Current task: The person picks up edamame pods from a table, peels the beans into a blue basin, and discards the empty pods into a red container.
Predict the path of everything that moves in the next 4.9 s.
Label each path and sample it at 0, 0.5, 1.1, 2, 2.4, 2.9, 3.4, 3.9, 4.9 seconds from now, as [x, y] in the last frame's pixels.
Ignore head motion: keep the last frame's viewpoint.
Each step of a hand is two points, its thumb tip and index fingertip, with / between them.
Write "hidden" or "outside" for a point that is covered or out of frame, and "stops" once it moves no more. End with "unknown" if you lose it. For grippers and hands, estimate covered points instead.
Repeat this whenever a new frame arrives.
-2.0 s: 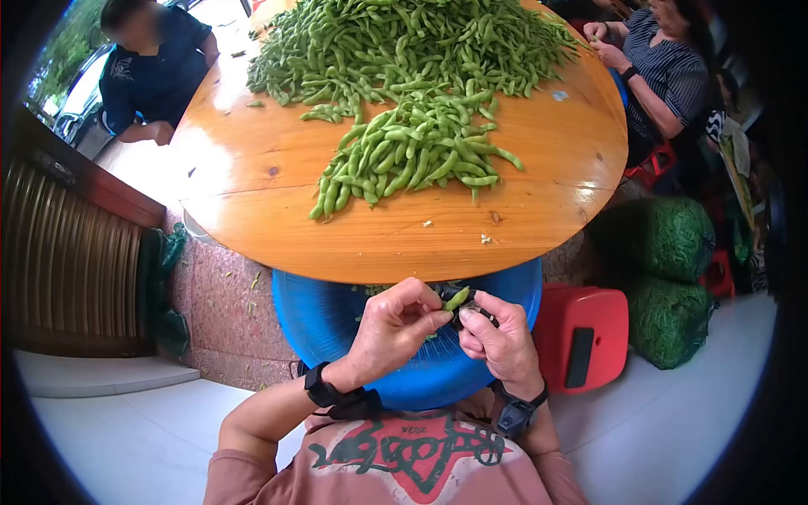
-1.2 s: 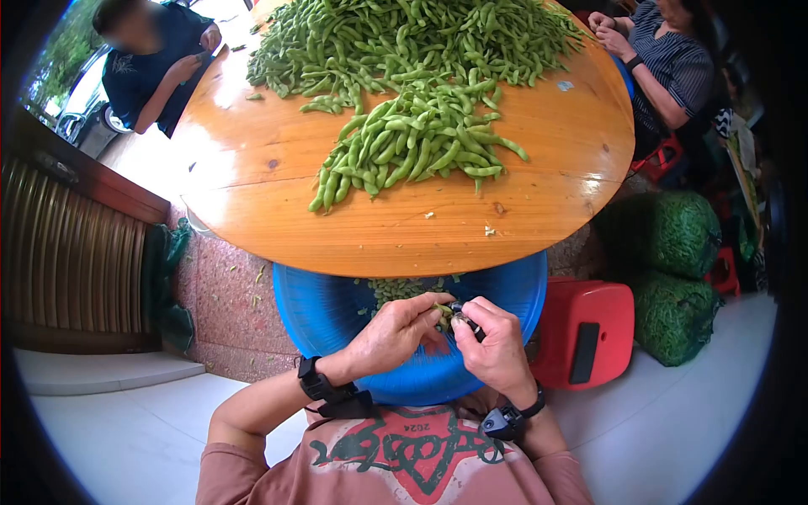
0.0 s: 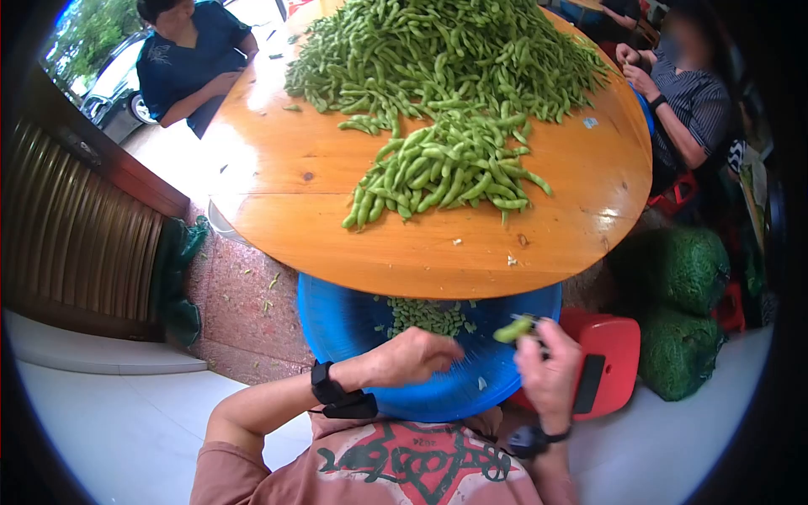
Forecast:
green edamame pod: hidden hidden [473, 302] [474, 342] [460, 337] [451, 315] [470, 325] [462, 322] [456, 317]
left hand: [449, 351]/[456, 347] [385, 224]/[372, 216] [452, 316]/[446, 310] [461, 357]/[470, 326] [460, 342]/[456, 323] [450, 322]/[464, 313] [463, 335]/[469, 338] [459, 327]/[470, 325] [454, 329]/[468, 338]
right hand: [525, 339]/[522, 337] [565, 335]/[567, 334] [481, 311]/[465, 305] [484, 347]/[474, 344] [474, 346]/[475, 341] [465, 331]/[466, 325] [481, 331]/[484, 330] [477, 339]/[487, 322] [470, 338]/[471, 332]

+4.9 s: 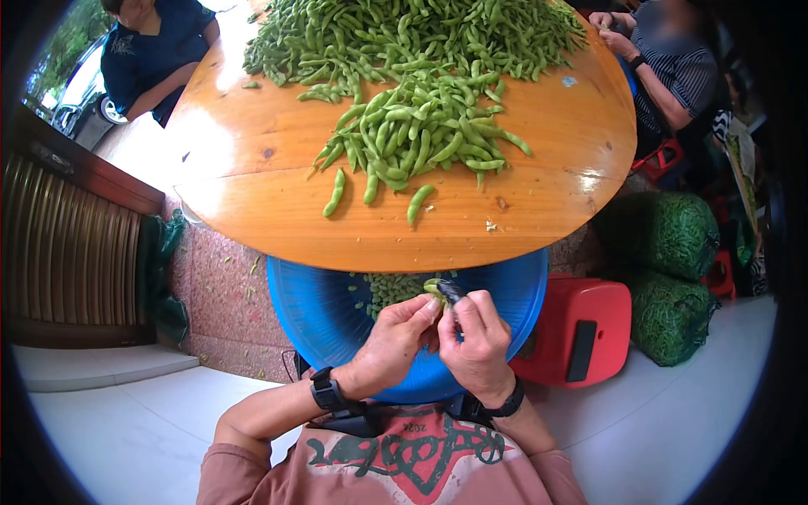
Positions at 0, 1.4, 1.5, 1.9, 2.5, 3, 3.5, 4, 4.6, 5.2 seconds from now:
green edamame pod: [417, 202] [453, 311] [451, 315] [453, 321] [439, 296] [455, 291] [567, 310] hidden hidden hidden
green edamame pod: [336, 193] [336, 193] [336, 193] [336, 193] [336, 193] [336, 193] [336, 193] [390, 252] [455, 287] [461, 316]
left hand: [433, 304]/[449, 313] [437, 314]/[440, 299] [438, 319]/[445, 304] [453, 330]/[446, 319] [452, 320]/[456, 305] [437, 284]/[450, 300] [395, 302]/[395, 298] [389, 275]/[378, 267] [441, 303]/[431, 303] [440, 308]/[437, 299]
right hand: [451, 313]/[452, 307] [467, 308]/[457, 315] [467, 317]/[459, 322] [464, 336]/[466, 333] [442, 328]/[445, 315] [468, 300]/[468, 314] [585, 318]/[587, 301] [477, 306]/[481, 310] [461, 305]/[454, 312] [477, 311]/[466, 312]

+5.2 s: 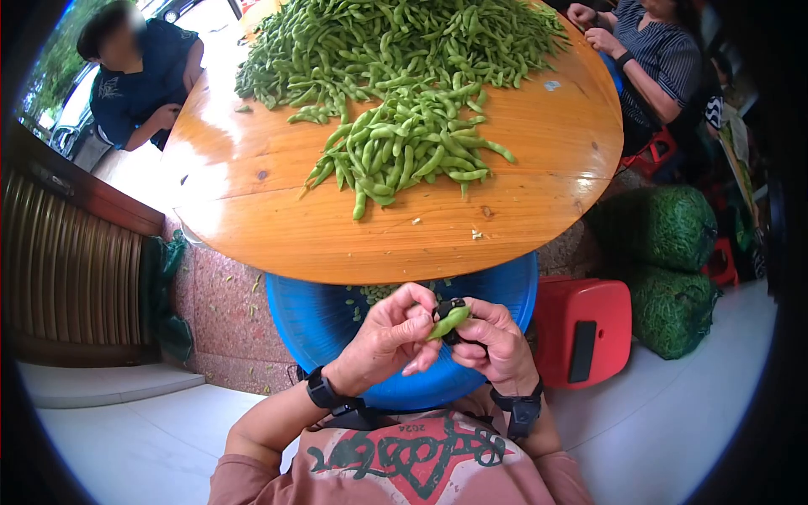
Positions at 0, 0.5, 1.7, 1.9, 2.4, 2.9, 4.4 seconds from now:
green edamame pod: [448, 322] [443, 318] [433, 304] [430, 308] [442, 285] hidden hidden
green edamame pod: [360, 202] [360, 202] [360, 202] [360, 202] [360, 202] hidden [444, 314]
left hand: [427, 315]/[425, 307] [446, 324]/[448, 304] [432, 302]/[438, 299] [431, 309]/[440, 303] [439, 314]/[451, 313] [352, 208]/[338, 200] [450, 324]/[447, 308]
right hand: [464, 317]/[453, 318] [458, 326]/[458, 323] [444, 327]/[443, 307] [437, 333]/[435, 314] [457, 317]/[461, 303] [560, 299]/[562, 294] [458, 330]/[458, 326]

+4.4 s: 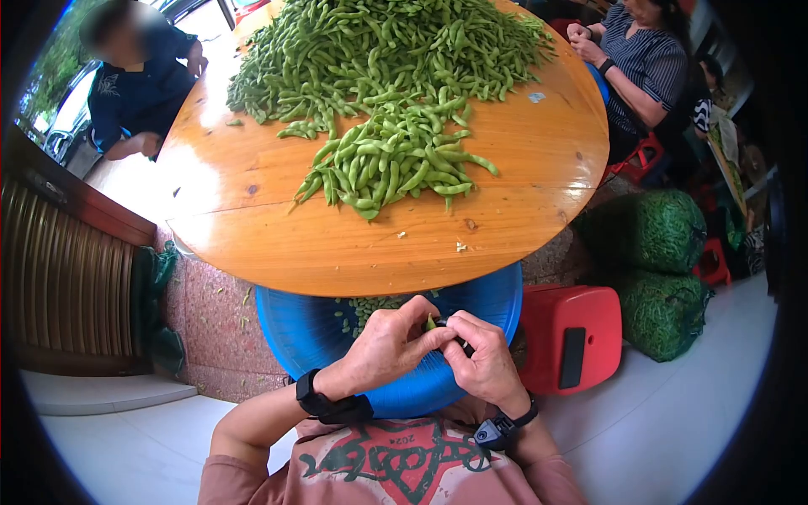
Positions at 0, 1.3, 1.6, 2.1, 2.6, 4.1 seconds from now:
green edamame pod: [431, 324] [430, 313] [436, 319] [423, 319] [540, 317] hidden
left hand: [436, 334]/[433, 319] [420, 307]/[431, 318] [424, 312]/[435, 322] [420, 329]/[438, 314] [342, 233]/[356, 219] [431, 339]/[428, 320]
right hand: [444, 339]/[444, 336] [440, 322]/[440, 328] [451, 322]/[449, 327] [440, 330]/[440, 322] [566, 329]/[567, 315] [445, 339]/[441, 340]

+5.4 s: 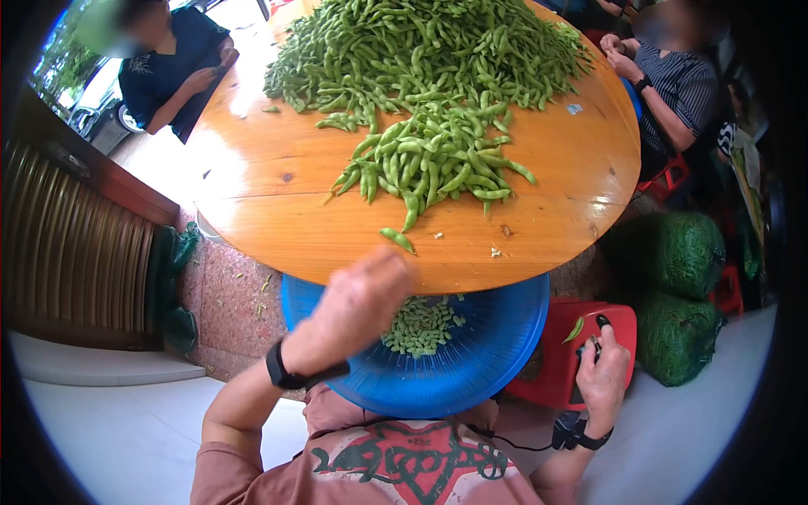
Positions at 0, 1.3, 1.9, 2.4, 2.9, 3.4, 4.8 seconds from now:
green edamame pod: [398, 239] [459, 338] [456, 328] [577, 311] hidden hidden hidden
green edamame pod: [412, 211] [412, 211] [412, 211] [412, 211] [468, 314] [463, 338] [498, 329]
left hand: [404, 290]/[409, 276] [459, 345]/[452, 346] [455, 332]/[458, 337] [436, 315]/[438, 303] [457, 334]/[449, 324] [451, 349]/[443, 335] [452, 352]/[475, 316]
right hand: [593, 343]/[594, 335] [475, 339]/[470, 340] [466, 338]/[466, 332] [589, 334]/[590, 322] [477, 335]/[477, 346] [470, 341]/[462, 344] [510, 339]/[513, 339]

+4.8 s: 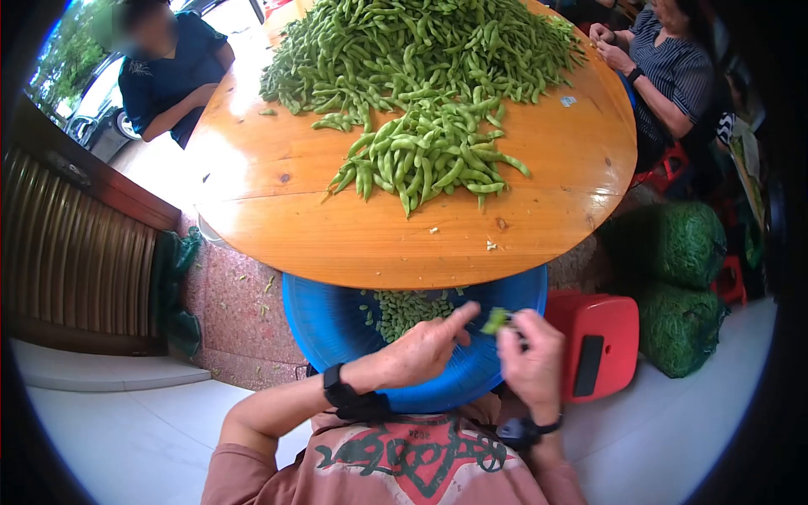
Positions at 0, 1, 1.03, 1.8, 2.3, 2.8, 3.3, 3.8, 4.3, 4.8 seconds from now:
green edamame pod: hidden [451, 299] [450, 300] [458, 322] [446, 311] [451, 310] hidden hidden hidden hidden
small heap of edamame pods: [427, 151] [427, 151] [427, 151] [427, 151] [427, 151] [427, 151] [431, 150] [444, 174] stops
left hand: [451, 345]/[473, 310] [447, 319]/[437, 314] [446, 319]/[437, 314] [463, 329]/[457, 320] [445, 311]/[463, 306] [447, 327]/[459, 317] [347, 156]/[340, 129] [383, 226]/[393, 202] [406, 259]/[417, 241] [449, 328]/[440, 329]
right hand: [508, 331]/[511, 331] [458, 316]/[455, 323] [459, 317]/[457, 324] [469, 337]/[469, 330] [454, 329]/[456, 322] [468, 319]/[470, 317] [586, 331]/[593, 307] [537, 329]/[539, 328] [495, 330]/[498, 327] [466, 326]/[461, 335]

